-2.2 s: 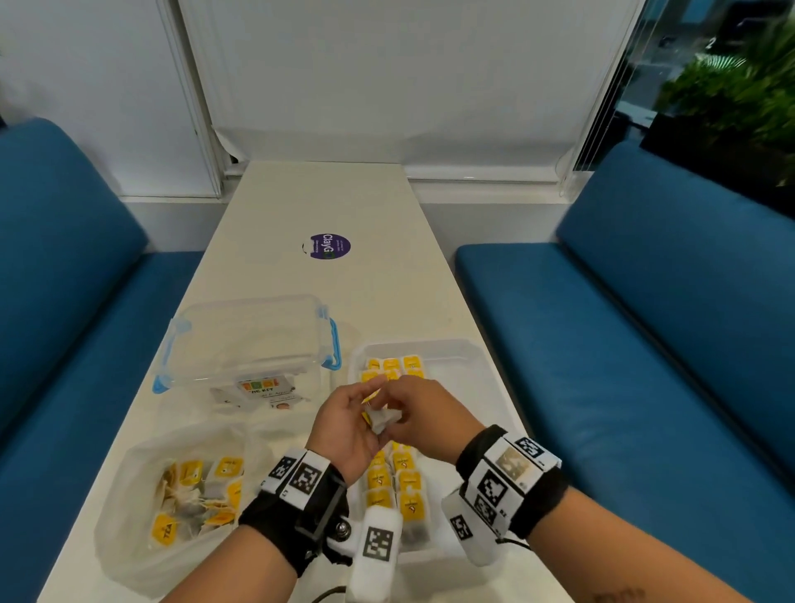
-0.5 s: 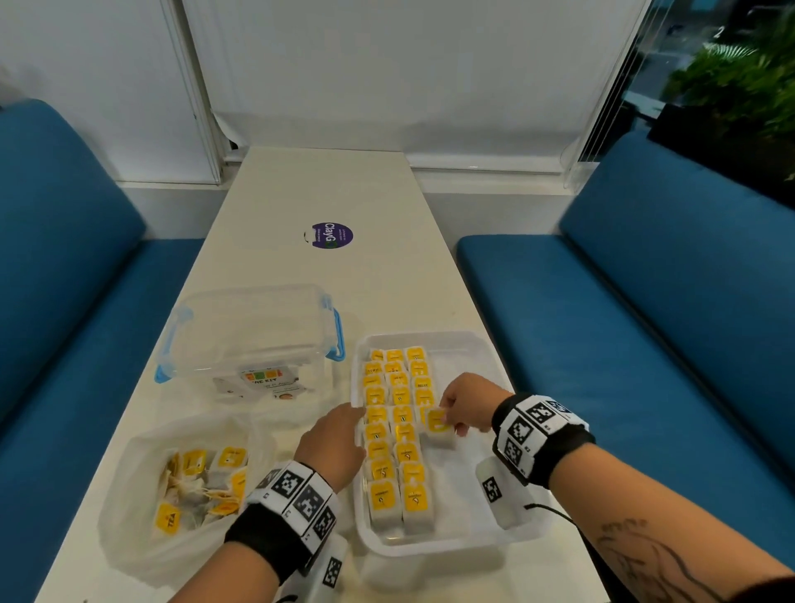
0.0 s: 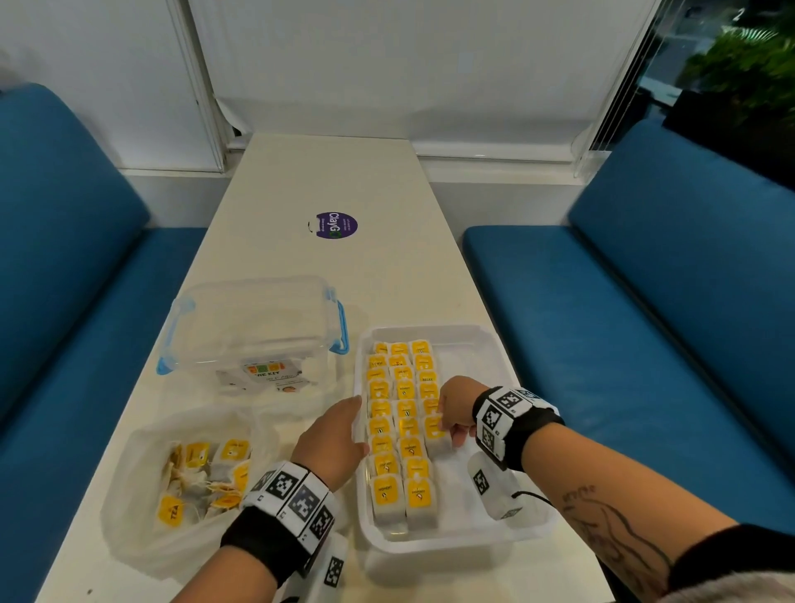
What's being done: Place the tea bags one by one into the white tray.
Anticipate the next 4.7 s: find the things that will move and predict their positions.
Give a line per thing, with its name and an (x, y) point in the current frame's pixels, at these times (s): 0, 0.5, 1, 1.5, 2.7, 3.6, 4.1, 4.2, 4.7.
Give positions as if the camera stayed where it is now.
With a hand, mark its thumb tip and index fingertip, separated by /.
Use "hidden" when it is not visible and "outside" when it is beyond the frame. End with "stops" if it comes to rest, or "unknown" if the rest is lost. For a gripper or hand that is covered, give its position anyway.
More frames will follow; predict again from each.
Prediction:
handful of tea bags: hidden hidden hidden hidden (244, 368) (421, 419) (365, 434) (359, 431) (357, 434)
yellow-tagged tea bag: hidden hidden hidden hidden hidden (457, 405) (459, 417) (451, 418) (447, 455)
left hand: (367, 438)/(356, 389) (369, 436)/(360, 391) (185, 419)/(193, 403) (141, 525)/(160, 447) (186, 355)/(210, 331) (425, 383)/(436, 377) (371, 402)/(379, 390) (363, 401)/(371, 391) (364, 404)/(372, 392)
right hand: (439, 424)/(449, 429) (428, 412)/(445, 411) (255, 389)/(255, 378) (241, 501)/(249, 482) (249, 376)/(257, 354) (439, 384)/(454, 386) (452, 402)/(456, 399) (451, 404)/(451, 403) (452, 444)/(446, 437)

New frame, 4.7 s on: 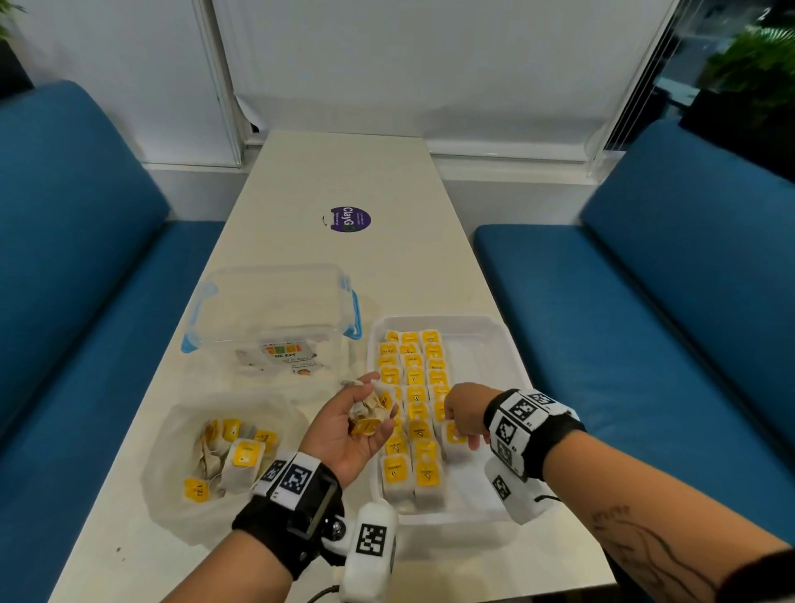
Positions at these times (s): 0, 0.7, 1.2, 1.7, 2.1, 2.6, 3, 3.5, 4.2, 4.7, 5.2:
handful of tea bags: (369, 413) (379, 415) (392, 410) (409, 420) (389, 420) (384, 419) (384, 420) (379, 422) (403, 407) (383, 417) (375, 422)
yellow-tagged tea bag: hidden hidden hidden (445, 390) (451, 376) (464, 428) (454, 448) stops
yellow-tagged tea bag: hidden hidden hidden hidden hidden hidden hidden hidden hidden (417, 388) (458, 385)
left hand: (376, 384)/(384, 373) (379, 386)/(393, 377) (397, 381)/(412, 370) (420, 398)/(424, 384) (399, 398)/(405, 388) (393, 396)/(399, 387) (395, 398)/(400, 386) (388, 398)/(395, 388) (404, 381)/(426, 368) (388, 398)/(405, 375) (381, 398)/(390, 384)
right hand: (460, 428)/(454, 423) (442, 389)/(447, 378) (413, 410)/(432, 401) (437, 382)/(443, 377) (454, 371)/(463, 377) (472, 424)/(470, 427) (462, 439)/(477, 446) (460, 443)/(476, 435) (423, 394)/(441, 392) (420, 381)/(435, 381) (460, 376)/(459, 379)

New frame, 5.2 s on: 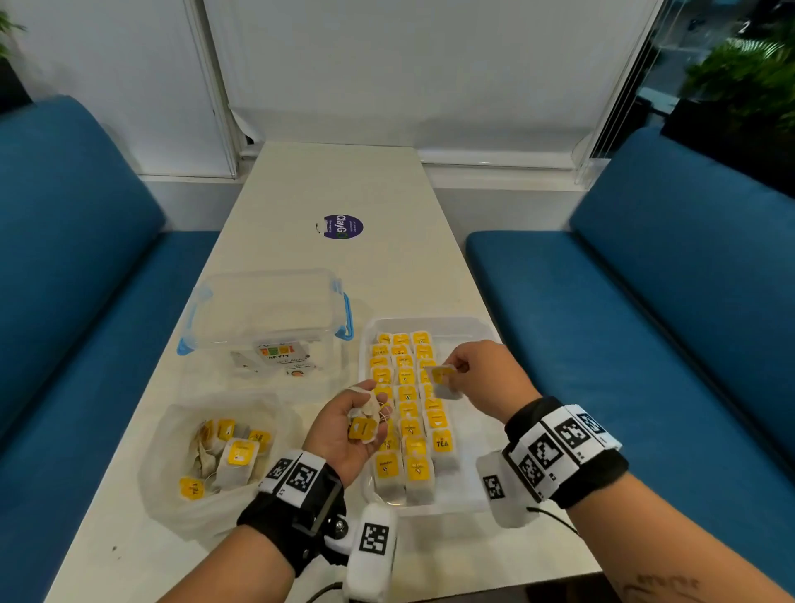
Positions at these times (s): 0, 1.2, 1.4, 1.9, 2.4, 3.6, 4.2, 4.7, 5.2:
handful of tea bags: (365, 418) (348, 419) (355, 419) (354, 410) (360, 406) (407, 389) (394, 374) (390, 378) (379, 385)
yellow-tagged tea bag: (443, 379) (453, 470) (450, 464) stops
yellow-tagged tea bag: hidden hidden hidden hidden hidden hidden (421, 375) (422, 351) (440, 328)
left hand: (372, 395)/(380, 381) (352, 392)/(361, 380) (358, 392)/(368, 379) (360, 384)/(370, 372) (364, 379)/(374, 368) (404, 360)/(425, 364) (389, 353)/(413, 355) (383, 354)/(393, 349) (379, 361)/(386, 355)
right hand: (447, 372)/(446, 375) (465, 464)/(467, 468) (459, 455)/(468, 464) (459, 437)/(473, 435) (423, 461)/(439, 454) (412, 367)/(415, 352) (408, 381)/(424, 363) (427, 356)/(432, 350) (443, 323)/(448, 325)

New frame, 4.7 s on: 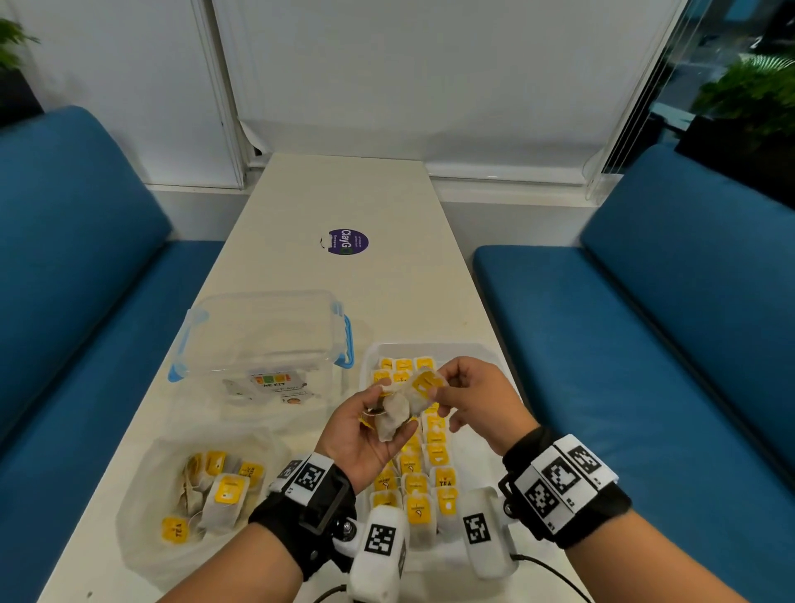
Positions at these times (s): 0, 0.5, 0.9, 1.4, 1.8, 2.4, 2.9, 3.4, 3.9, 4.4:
handful of tea bags: (390, 414) (379, 421) (380, 431) (382, 434) (385, 432) (402, 437) hidden hidden hidden hidden
yellow-tagged tea bag: (425, 388) (445, 363) (463, 372) (446, 369) stops
yellow-tagged tea bag: hidden hidden hidden hidden hidden (418, 394) (422, 381) (461, 374) (450, 385) hidden
yellow-tagged tea bag: hidden hidden hidden hidden hidden hidden (394, 447) (390, 450) (384, 450) (411, 422)
left hand: (383, 387)/(394, 382) (379, 395)/(387, 388) (380, 406)/(387, 398) (380, 410)/(389, 398) (382, 406)/(394, 394) (403, 390)/(420, 401) (398, 402)/(407, 408) (402, 413)/(406, 416) (394, 414)/(401, 413) (403, 419)/(414, 396)
right hand: (431, 392)/(436, 387) (448, 357)/(454, 359) (473, 363)/(465, 369) (459, 365)/(454, 372) (465, 357)/(468, 356) (413, 393)/(426, 401) (427, 383)/(444, 395) (478, 372)/(472, 378) (455, 384)/(463, 385) (443, 405)/(424, 395)

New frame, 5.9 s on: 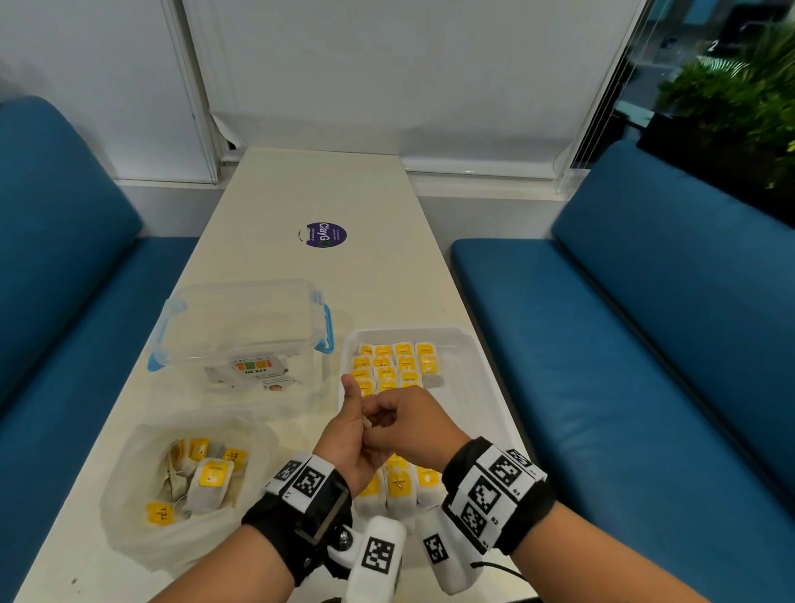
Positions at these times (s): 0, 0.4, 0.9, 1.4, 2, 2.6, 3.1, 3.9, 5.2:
yellow-tagged tea bag: hidden (400, 395) (447, 362) (435, 385) stops
left hand: (348, 374)/(396, 393) (393, 400)/(390, 404) (355, 406)/(366, 395) (341, 440)/(361, 396) (343, 442)/(354, 397) (202, 401)/(214, 373) (128, 522)/(144, 441) (139, 523)/(144, 446) (143, 396)/(229, 395)
right hand: (366, 432)/(351, 424) (399, 382)/(406, 379) (460, 354)/(447, 353) (445, 380)/(434, 370) (435, 376)/(444, 362) (281, 363)/(280, 351) (156, 522)/(142, 461) (180, 521)/(172, 501) (155, 396)/(130, 360)

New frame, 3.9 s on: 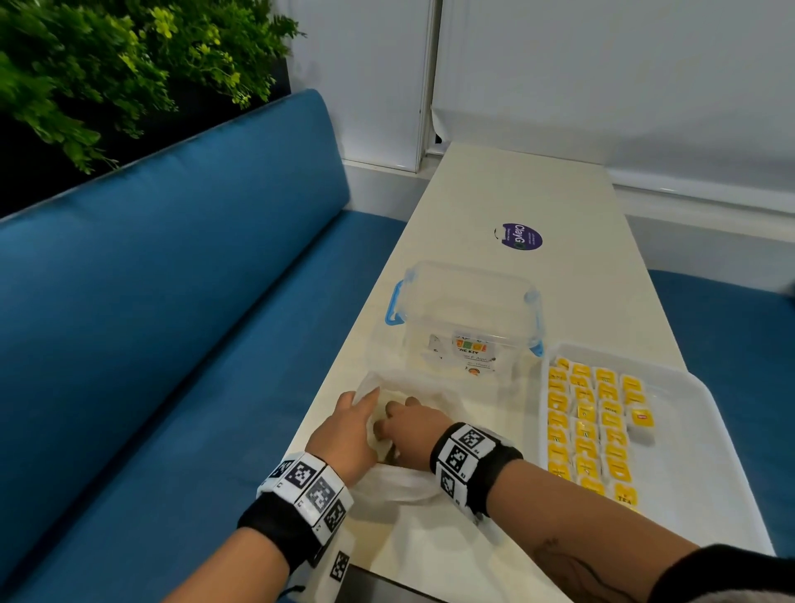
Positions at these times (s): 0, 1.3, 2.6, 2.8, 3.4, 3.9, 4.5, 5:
handful of tea bags: hidden (492, 331) (621, 439) (622, 435) (571, 422) (570, 426) (570, 430) (564, 438)
yellow-tagged tea bag: hidden hidden hidden (658, 419) (686, 413) (715, 443) (653, 454) (641, 434)
left hand: (371, 444)/(378, 384) (417, 346)/(476, 368) (616, 415)/(632, 425) (637, 415)/(642, 421) (595, 418)/(597, 420) (593, 424)/(594, 426) (592, 429)/(597, 433) (587, 435)/(586, 437)
right hand: (392, 455)/(383, 436) (472, 352)/(473, 318) (644, 431)/(640, 351) (636, 418)/(657, 372) (707, 407)/(709, 416) (713, 426)/(728, 442) (662, 452)/(656, 444) (646, 425)/(649, 421)

